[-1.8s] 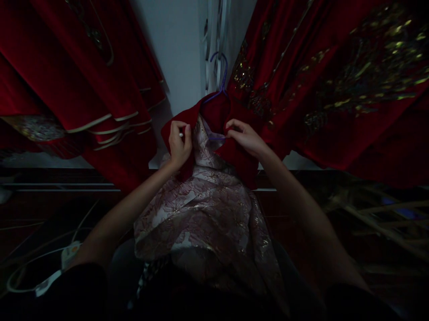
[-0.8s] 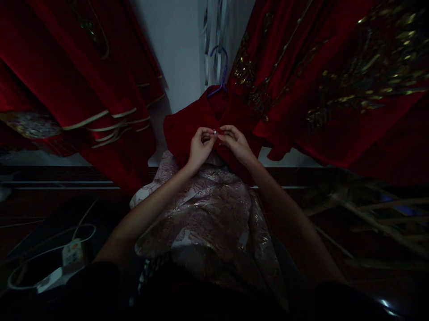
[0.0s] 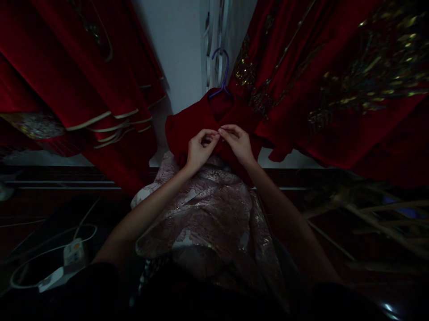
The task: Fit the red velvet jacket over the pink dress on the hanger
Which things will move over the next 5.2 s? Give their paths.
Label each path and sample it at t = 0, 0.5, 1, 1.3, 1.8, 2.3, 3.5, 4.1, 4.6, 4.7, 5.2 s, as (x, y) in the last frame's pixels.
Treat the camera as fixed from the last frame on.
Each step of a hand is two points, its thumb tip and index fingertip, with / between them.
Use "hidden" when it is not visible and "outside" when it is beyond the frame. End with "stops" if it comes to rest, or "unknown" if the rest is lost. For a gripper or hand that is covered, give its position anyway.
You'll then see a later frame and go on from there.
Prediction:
right hand: (220, 131)/(221, 129) (222, 134)/(220, 129) (221, 136)/(220, 129) (223, 136)/(221, 130) (220, 137)/(221, 130) (219, 138)/(222, 130) (219, 137)/(222, 133) (219, 135)/(224, 133) (221, 138)/(225, 129) (221, 139)/(225, 129) (219, 152)/(224, 133)

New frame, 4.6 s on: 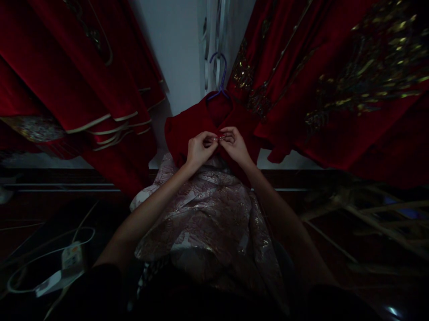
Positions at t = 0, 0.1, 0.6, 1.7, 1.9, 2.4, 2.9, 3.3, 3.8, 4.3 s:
left hand: (217, 141)/(218, 138) (217, 141)/(218, 138) (219, 136)/(215, 137) (236, 168)/(233, 161) (230, 159)/(232, 158) (212, 153)/(206, 137) (196, 149)/(191, 144) (196, 153)/(191, 145) (194, 150)/(195, 149) (198, 153)/(198, 151)
right hand: (220, 140)/(223, 131) (219, 140)/(224, 131) (218, 154)/(222, 134) (232, 167)/(233, 160) (233, 172)/(235, 160) (236, 170)/(237, 156) (229, 172)/(224, 168) (227, 166)/(217, 161) (198, 157)/(198, 155) (201, 155)/(204, 151)

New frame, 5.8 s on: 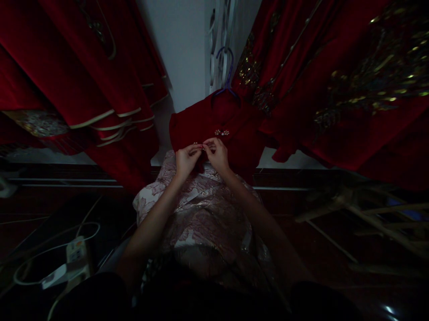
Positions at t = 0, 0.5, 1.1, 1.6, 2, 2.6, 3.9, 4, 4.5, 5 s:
left hand: (201, 150)/(202, 146) (201, 150)/(201, 148) (202, 147)/(201, 147) (203, 156)/(202, 147) (212, 168)/(206, 158) (205, 171)/(203, 163) (218, 174)/(221, 171) (216, 172)/(217, 167) (213, 173)/(200, 160) (212, 169)/(206, 163)
right hand: (206, 145)/(205, 144) (206, 145)/(206, 145) (205, 147)/(205, 145) (212, 164)/(212, 156) (219, 170)/(218, 167) (221, 172)/(220, 168) (232, 162)/(231, 153) (231, 163)/(229, 154) (228, 168)/(226, 158) (225, 172)/(223, 162)

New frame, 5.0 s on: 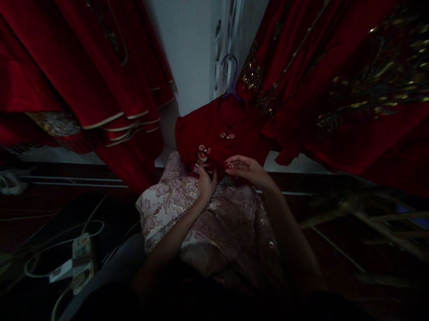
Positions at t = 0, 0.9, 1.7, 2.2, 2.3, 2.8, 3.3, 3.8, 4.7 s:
right hand: (228, 173)/(226, 163) (216, 177)/(214, 173) (215, 172)/(213, 168) (215, 173)/(213, 171) (215, 172)/(214, 171) (216, 172)/(215, 172) stops

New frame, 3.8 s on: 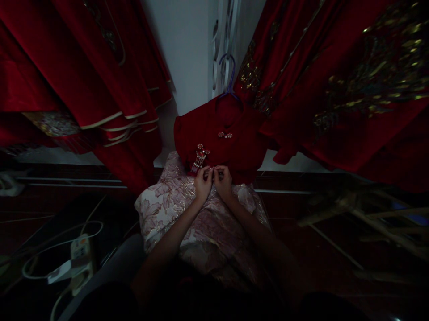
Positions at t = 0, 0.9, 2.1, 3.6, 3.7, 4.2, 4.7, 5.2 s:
left hand: (212, 171)/(210, 167) (212, 171)/(211, 168) (212, 173)/(212, 169) (213, 172)/(211, 170) (213, 172)/(211, 170) (214, 171)/(210, 171) (208, 167)/(212, 169) (204, 151)/(204, 149)

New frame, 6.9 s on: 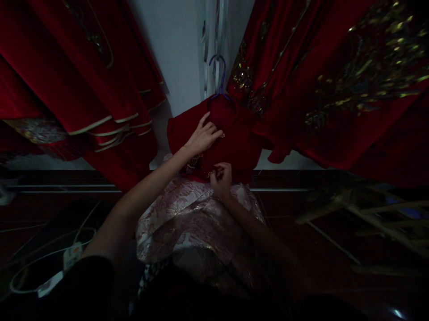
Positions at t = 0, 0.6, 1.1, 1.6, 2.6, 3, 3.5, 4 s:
red velvet jacket: (219, 144) (219, 133) (212, 115) (209, 116) (179, 158) (166, 176) stops
pink brocade dress: (204, 223) (204, 223) (204, 223) (204, 223) (208, 210) (209, 209) (209, 213) (211, 221)
left hand: (219, 135)/(221, 135) (190, 128)/(182, 109) (169, 116)/(169, 105) (170, 117)/(171, 111) unknown
right hand: (215, 171)/(216, 165) (226, 118)/(241, 119) (251, 111)/(256, 105) (258, 108)/(262, 102) (267, 127)/(264, 123) (263, 119)/(260, 118) (278, 130)/(276, 130) (255, 145)/(254, 145)

